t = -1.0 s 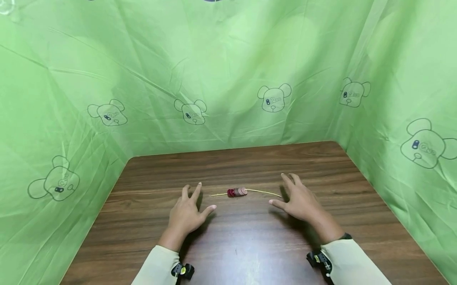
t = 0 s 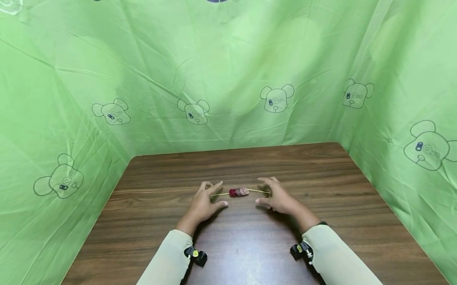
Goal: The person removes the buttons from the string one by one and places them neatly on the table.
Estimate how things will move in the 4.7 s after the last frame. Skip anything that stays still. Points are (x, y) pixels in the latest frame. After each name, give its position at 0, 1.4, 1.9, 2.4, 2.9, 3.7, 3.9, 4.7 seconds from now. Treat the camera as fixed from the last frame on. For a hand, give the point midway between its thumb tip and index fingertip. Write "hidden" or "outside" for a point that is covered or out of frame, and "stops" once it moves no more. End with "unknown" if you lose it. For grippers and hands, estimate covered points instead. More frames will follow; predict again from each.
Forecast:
left hand: (223, 193) (227, 194) (228, 195) (227, 196) (226, 196) (227, 191) (229, 190) (234, 193)
right hand: (257, 190) (249, 192) (249, 193) (249, 192) (249, 192) (250, 187) (251, 186) (243, 189)

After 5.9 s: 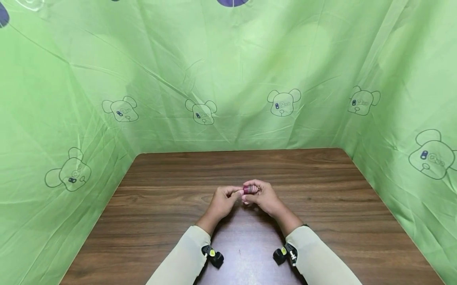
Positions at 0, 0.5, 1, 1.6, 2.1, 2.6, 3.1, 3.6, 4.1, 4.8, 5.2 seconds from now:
yellow string with red and pink buttons: (251, 189) (253, 190) (258, 195) (260, 202) (262, 205) stops
left hand: (243, 192) (242, 192) (241, 197) (242, 205) (243, 209) (244, 209) (247, 207) (250, 208) (249, 205) stops
right hand: (243, 193) (244, 195) (249, 199) (251, 207) (255, 210) (254, 206) (253, 208) stops

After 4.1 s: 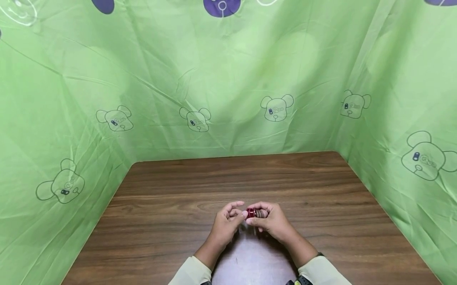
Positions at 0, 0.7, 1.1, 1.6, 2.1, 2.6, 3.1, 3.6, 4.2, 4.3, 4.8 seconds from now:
yellow string with red and pink buttons: (254, 213) (255, 212) (257, 212) (257, 210) (257, 211) (257, 211) (257, 210) (259, 209) (261, 209) stops

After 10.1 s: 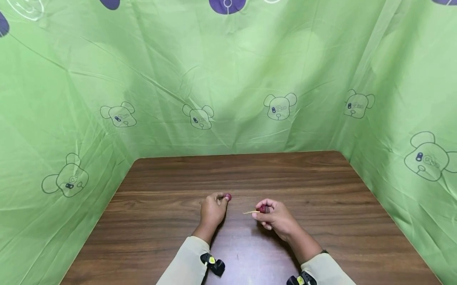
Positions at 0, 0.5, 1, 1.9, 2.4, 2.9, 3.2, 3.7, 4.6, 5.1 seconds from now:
left hand: (225, 198) (225, 199) (224, 196) (224, 197) (229, 194) (248, 205) (250, 207) (251, 211) (250, 209) (247, 207)

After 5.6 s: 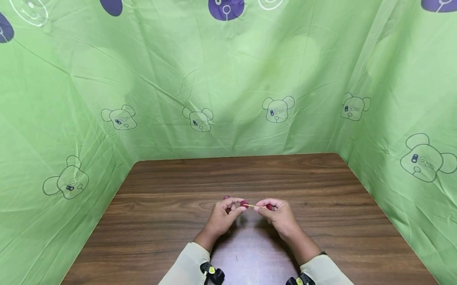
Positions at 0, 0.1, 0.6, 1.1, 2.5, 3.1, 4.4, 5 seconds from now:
left hand: (244, 208) (243, 207) (239, 204) (237, 202) (239, 201) (239, 200) (237, 197) (234, 194)

